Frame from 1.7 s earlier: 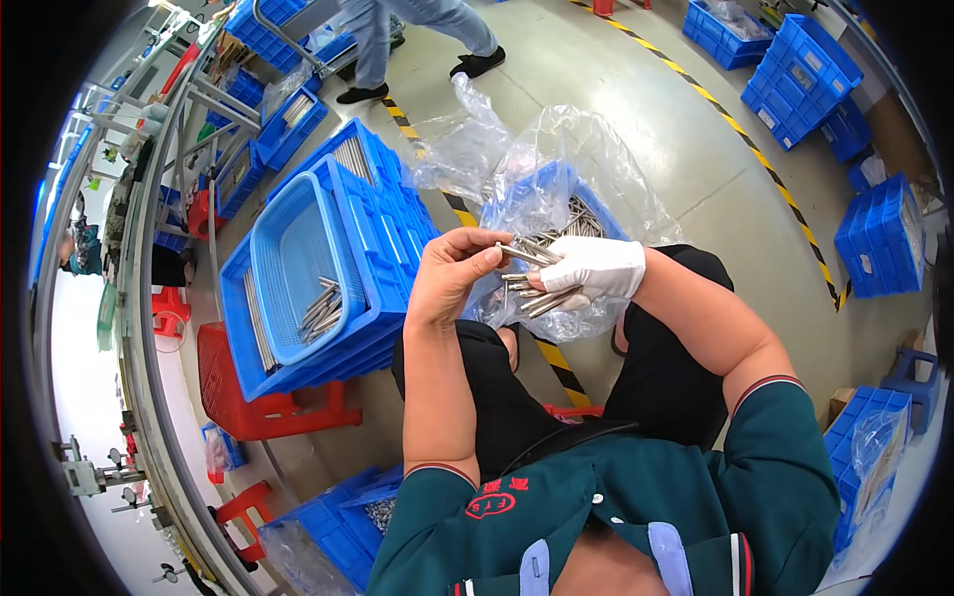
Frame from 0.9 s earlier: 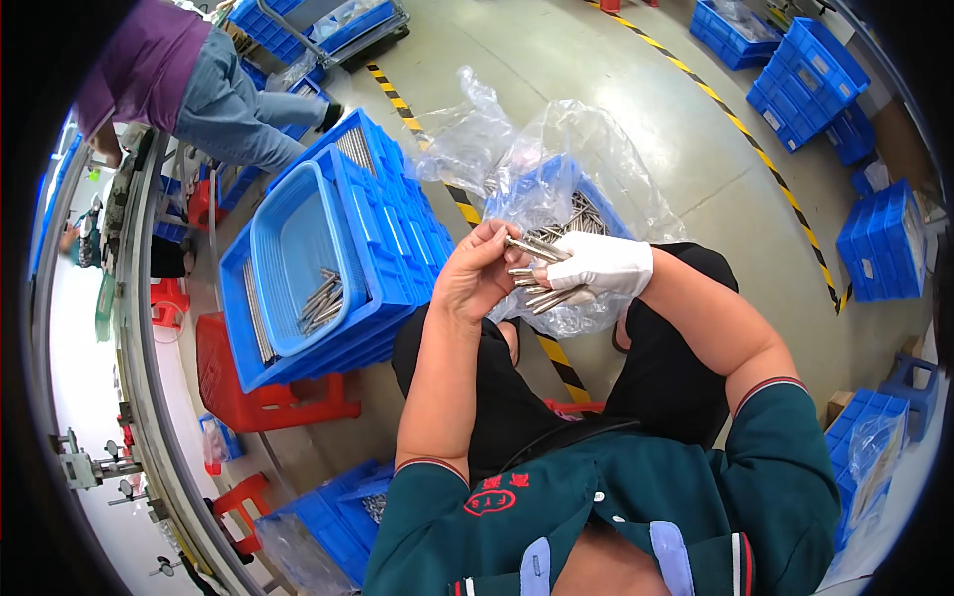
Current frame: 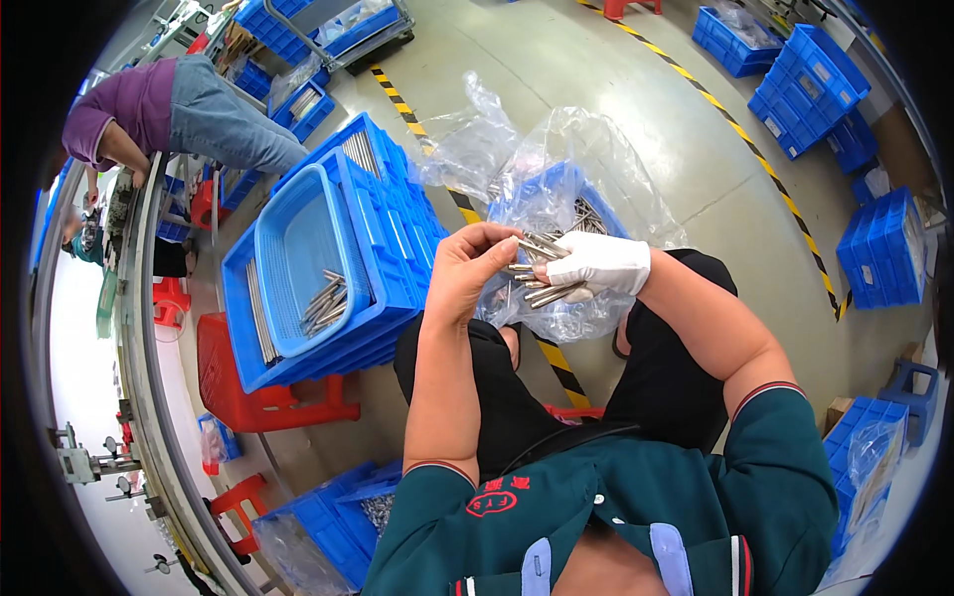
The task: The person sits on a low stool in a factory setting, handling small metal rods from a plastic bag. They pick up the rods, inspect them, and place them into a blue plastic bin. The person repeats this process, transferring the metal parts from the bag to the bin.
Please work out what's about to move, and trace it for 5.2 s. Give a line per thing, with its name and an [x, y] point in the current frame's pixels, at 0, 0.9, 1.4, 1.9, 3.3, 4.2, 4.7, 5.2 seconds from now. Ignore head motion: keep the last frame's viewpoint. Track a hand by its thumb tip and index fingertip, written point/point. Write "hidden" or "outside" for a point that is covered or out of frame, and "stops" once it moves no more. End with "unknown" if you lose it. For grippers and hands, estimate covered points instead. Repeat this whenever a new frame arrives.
bundle of silver metal rods: [547, 268] [541, 272] [537, 194] [514, 222] [536, 229] [551, 211] stops
left hand: [512, 243]/[517, 234] [513, 241]/[512, 237] [513, 212]/[535, 202] [506, 208]/[520, 199] [474, 201]/[490, 214] [481, 209]/[502, 231] [489, 212]/[510, 241] [500, 214]/[523, 253]
right hand: [538, 273]/[545, 289] [532, 275]/[550, 290] [517, 207]/[519, 214] [488, 215]/[495, 208] [537, 230]/[540, 255] [548, 227]/[559, 224] [549, 231]/[558, 221] [556, 230]/[565, 221]

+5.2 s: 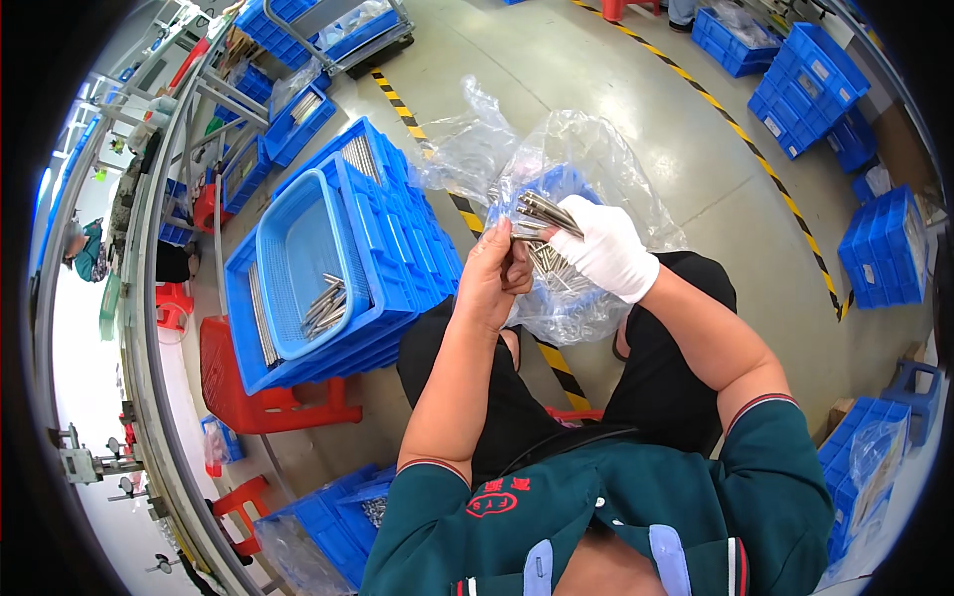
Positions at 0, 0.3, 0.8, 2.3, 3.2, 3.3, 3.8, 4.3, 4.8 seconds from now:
bundle of silver metal rods: [546, 221] [544, 221] [545, 219] [542, 227] [536, 235] stops
left hand: [494, 219]/[517, 257] [502, 220]/[518, 247] [497, 227]/[499, 232] [485, 224]/[492, 231] [505, 233]/[506, 237] [504, 232]/[507, 235] [499, 234]/[502, 239] [502, 236]/[504, 238] [506, 229]/[513, 232]
right hand: [550, 234]/[559, 225] [548, 234]/[557, 226] [544, 235]/[553, 227] [537, 244]/[545, 238] [537, 246]/[544, 242] [538, 244]/[545, 242] [539, 247]/[556, 245] [544, 251]/[549, 242] [546, 244]/[552, 237]

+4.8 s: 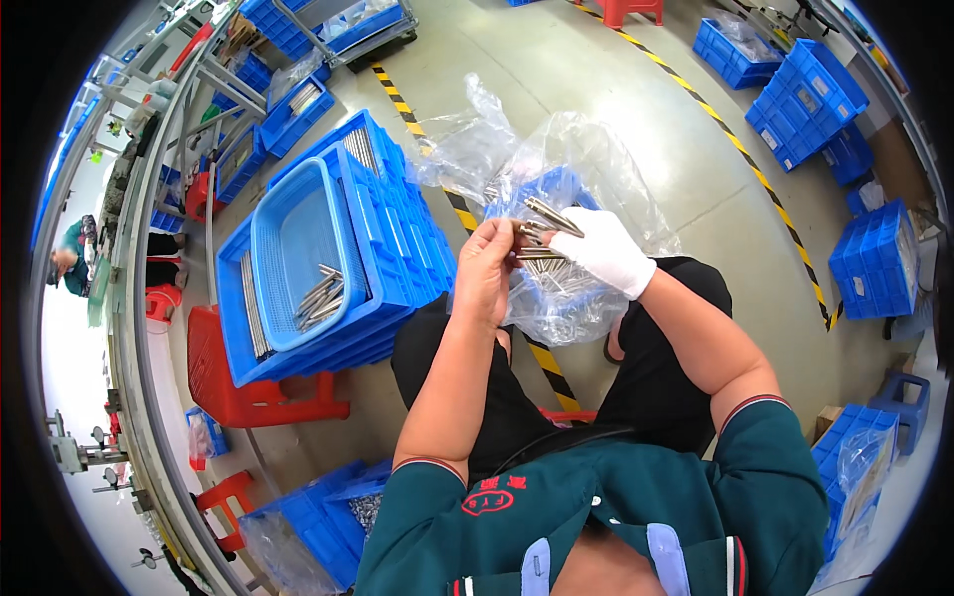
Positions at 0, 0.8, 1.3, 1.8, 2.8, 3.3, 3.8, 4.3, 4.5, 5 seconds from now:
bundle of silver metal rods: [547, 232] [543, 239] [543, 237] [543, 233] [540, 246] [540, 247] [542, 259] stops
left hand: [511, 225]/[518, 229] [522, 239]/[521, 243] [520, 231]/[520, 237] [518, 232]/[519, 232] [517, 233]/[517, 239] [525, 239]/[523, 245] [498, 226]/[506, 231] [503, 238]/[508, 237] stops
right hand: [550, 242]/[555, 235] [545, 248]/[555, 246] [543, 244]/[555, 244] [542, 240]/[557, 242] [540, 250]/[558, 253] [541, 255]/[557, 251] [539, 248]/[546, 270] [542, 258]/[550, 274] stops

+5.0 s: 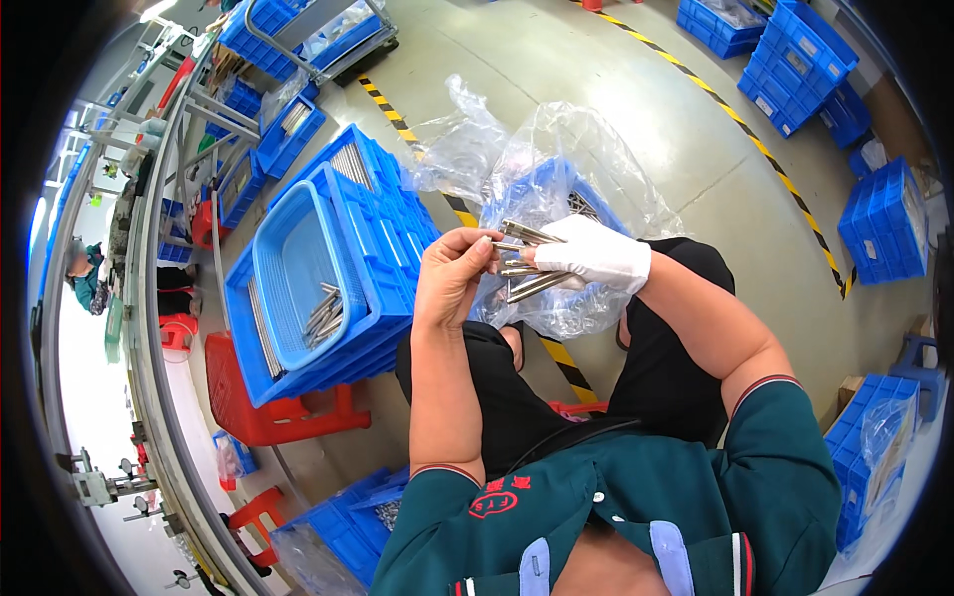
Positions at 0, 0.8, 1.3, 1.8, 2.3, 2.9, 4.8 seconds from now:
bundle of silver metal rods: [534, 259] [529, 263] [527, 270] [528, 269] [527, 273] [527, 280] hidden
left hand: [487, 241]/[495, 236] [466, 229]/[473, 228] [494, 244]/[495, 241] [498, 246]/[495, 241] [477, 233]/[481, 230] [499, 248]/[500, 248] [447, 224]/[465, 229]
right hand: [527, 257]/[539, 273] [525, 262]/[540, 280] [518, 263]/[544, 285] [519, 263]/[545, 280] [516, 265]/[549, 285] [516, 276]/[538, 288] [582, 230]/[582, 230]

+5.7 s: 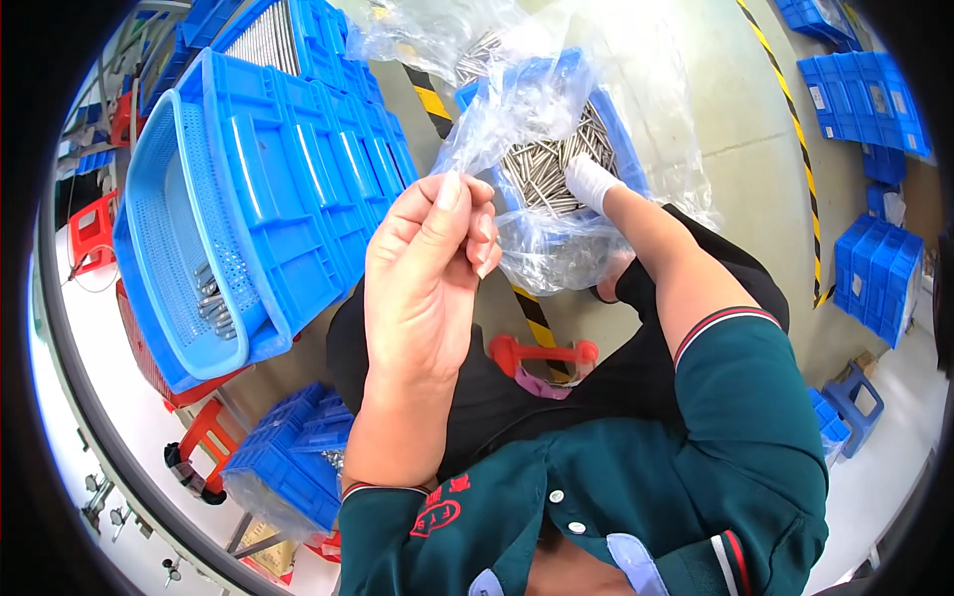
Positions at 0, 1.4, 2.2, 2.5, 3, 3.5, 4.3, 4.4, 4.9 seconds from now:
small bunch of silver metal rods: hidden hidden hidden [547, 184] [534, 102] [587, 193] [589, 192] [600, 183] [569, 199]
right hand: [580, 183]/[582, 179] [544, 161]/[546, 166] [538, 216]/[542, 214] [541, 196]/[547, 195] [539, 110]/[547, 134] [596, 219]/[596, 200] [606, 218]/[610, 199] [607, 214]/[614, 198] [582, 228]/[601, 212]

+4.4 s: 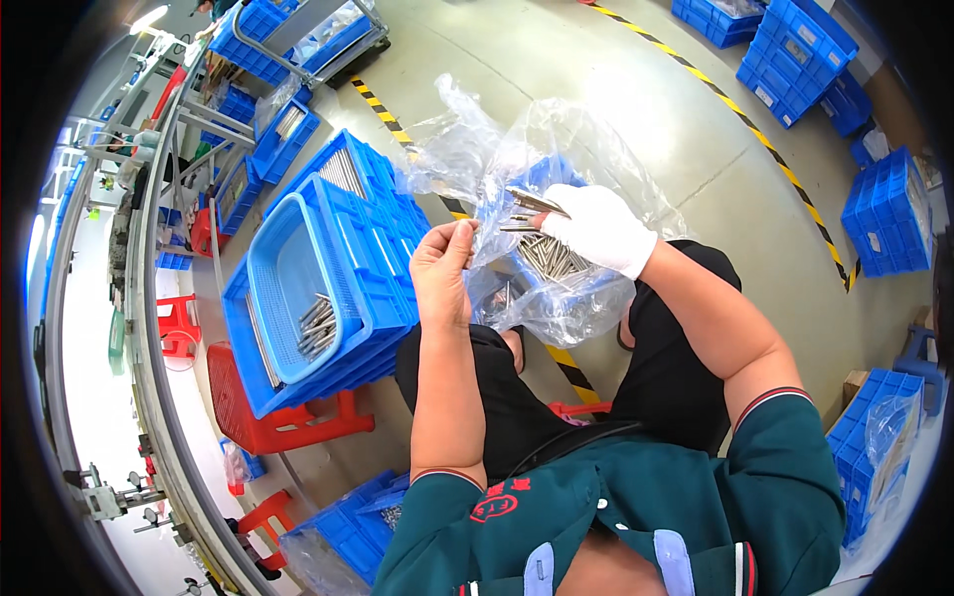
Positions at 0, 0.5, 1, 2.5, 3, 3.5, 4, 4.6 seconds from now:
small bunch of silver metal rods: [534, 212] [522, 227] [526, 226] [524, 236] [520, 241] [521, 248] [517, 255] [519, 263]
left hand: [473, 225]/[478, 225] [502, 235]/[504, 234] [499, 233]/[502, 229] [500, 238]/[501, 232] [492, 237]/[501, 239] [502, 244]/[507, 246] [488, 242]/[491, 239] [496, 255]/[497, 250]
right hand: [539, 224]/[551, 221] [530, 238]/[548, 232] [529, 236]/[542, 233] [525, 240]/[538, 237] [517, 245]/[535, 247] [521, 258]/[537, 252] [516, 260]/[531, 263] [516, 270]/[538, 271]

